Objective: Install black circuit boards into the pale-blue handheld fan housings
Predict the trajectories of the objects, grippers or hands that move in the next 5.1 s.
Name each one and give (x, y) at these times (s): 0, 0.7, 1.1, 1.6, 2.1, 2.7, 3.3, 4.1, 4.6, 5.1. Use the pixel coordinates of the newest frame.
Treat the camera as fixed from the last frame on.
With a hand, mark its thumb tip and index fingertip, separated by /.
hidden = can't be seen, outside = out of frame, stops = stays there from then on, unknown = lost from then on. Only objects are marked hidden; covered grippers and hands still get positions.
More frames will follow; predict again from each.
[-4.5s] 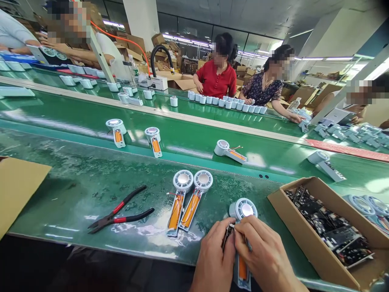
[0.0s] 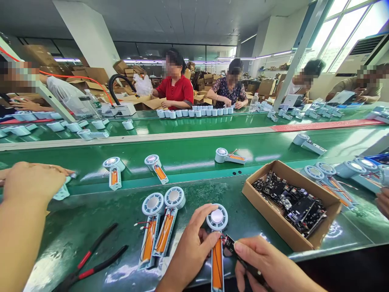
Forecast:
pale-blue handheld fan housing: (217, 243) (217, 245) (219, 240) (215, 235) (215, 234) (222, 235) (230, 242) (229, 246) (233, 241) (237, 231)
black circuit board: (242, 258) (232, 239) (230, 246) (228, 245) (223, 244) (232, 250) (241, 261) (238, 261) (241, 254) (245, 244)
left hand: (216, 233)/(219, 210) (214, 234)/(214, 207) (215, 235)/(209, 206) (212, 231)/(206, 206) (215, 234)/(204, 208) (219, 232)/(209, 205) (224, 243)/(216, 209) (220, 251)/(216, 213) (229, 248)/(218, 211) (228, 235)/(220, 203)
right hand: (232, 242)/(234, 271) (238, 244)/(224, 230) (231, 252)/(228, 239) (230, 252)/(224, 234) (227, 247)/(221, 231) (247, 283)/(236, 255) (234, 264)/(227, 261) (240, 278)/(235, 273) (241, 262)/(228, 262) (239, 262)/(228, 255)

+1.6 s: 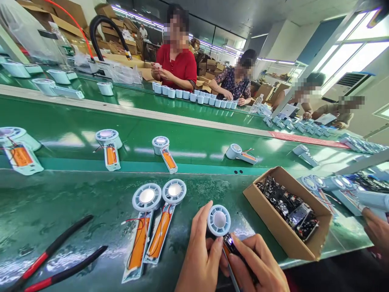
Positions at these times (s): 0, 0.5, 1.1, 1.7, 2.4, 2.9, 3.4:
pale-blue handheld fan housing: (224, 242) (223, 240) (230, 241) (246, 254) (249, 261) (257, 256) (260, 244)
black circuit board: (237, 253) (234, 254) (244, 261) (264, 280) (263, 282) (269, 275) (272, 261)
left hand: (217, 235)/(210, 205) (222, 239)/(208, 207) (226, 238)/(214, 205) (234, 251)/(226, 212) (231, 261)/(228, 217) (247, 262)/(231, 215) (245, 246)/(232, 206)
right hand: (235, 259)/(230, 239) (233, 254)/(227, 235) outside/(242, 263) (253, 282)/(234, 271) outside/(243, 285) (263, 280)/(236, 272) (257, 278)/(238, 265)

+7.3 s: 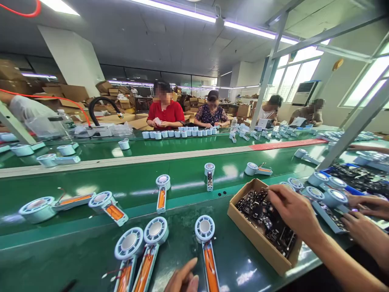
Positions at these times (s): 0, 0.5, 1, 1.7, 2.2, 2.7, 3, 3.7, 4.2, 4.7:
black circuit board: hidden hidden (182, 251) (183, 267) (182, 267) (185, 270) (187, 267) (191, 273) (194, 269) (196, 267)

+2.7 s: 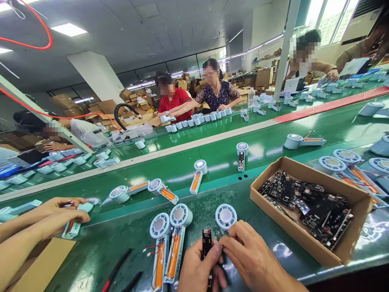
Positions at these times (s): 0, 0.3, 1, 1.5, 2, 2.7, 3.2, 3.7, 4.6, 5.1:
black circuit board: (207, 251) (210, 249) (215, 252) (218, 250) (220, 247) (215, 252) (215, 250) (216, 249) (222, 249) (219, 254)
left hand: (222, 240)/(220, 256) (223, 240)/(220, 259) (222, 246)/(218, 234) (223, 246)/(222, 237) (221, 252)/(221, 235) (222, 243)/(219, 232) unknown
right hand: (230, 244)/(226, 253) (230, 243)/(230, 254) (228, 238)/(231, 254) (228, 241)/(234, 258) (227, 241)/(229, 255) (240, 247)/(233, 255) (233, 247)/(232, 258) (231, 240)/(226, 247) (226, 242)/(224, 252) (233, 238)/(231, 234)

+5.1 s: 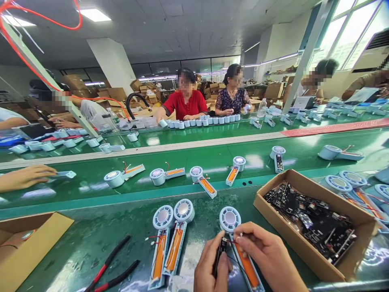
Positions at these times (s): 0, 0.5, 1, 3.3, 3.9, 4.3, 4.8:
pale-blue handheld fan housing: (238, 243) (238, 243) (238, 243) (238, 243) (248, 253) (247, 251) (247, 250)
black circuit board: (219, 255) (216, 252) (216, 250) (220, 257) (267, 231) (269, 249) (261, 236)
left hand: (223, 253)/(222, 235) (220, 249)/(222, 245) (224, 249)/(225, 253) (217, 256)/(218, 233) (236, 245)/(245, 227) (234, 240)/(246, 225) (236, 245)/(244, 226)
right hand: (237, 240)/(234, 236) (235, 244)/(228, 243) (234, 244)/(226, 252) (241, 253)/(217, 230) (256, 243)/(262, 229) (272, 251)/(273, 252) (266, 236)/(255, 231)

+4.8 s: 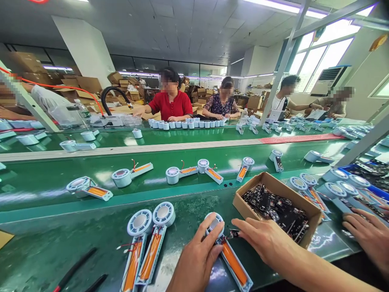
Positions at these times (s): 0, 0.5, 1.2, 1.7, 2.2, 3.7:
pale-blue handheld fan housing: (225, 247) (228, 246) (225, 243) (224, 245) (225, 241) (215, 252)
black circuit board: (238, 233) (240, 237) (243, 244) (235, 252) (236, 247) (223, 270)
left hand: (215, 243)/(224, 225) (220, 244)/(226, 225) (215, 239)/(221, 226) (212, 244)/(221, 226) (217, 240)/(221, 226) (217, 256)/(197, 223)
right hand: (242, 232)/(233, 229) (242, 243)/(241, 238) (238, 245)/(230, 234) (233, 255)/(227, 240) (231, 252)/(223, 235) (225, 270)/(215, 261)

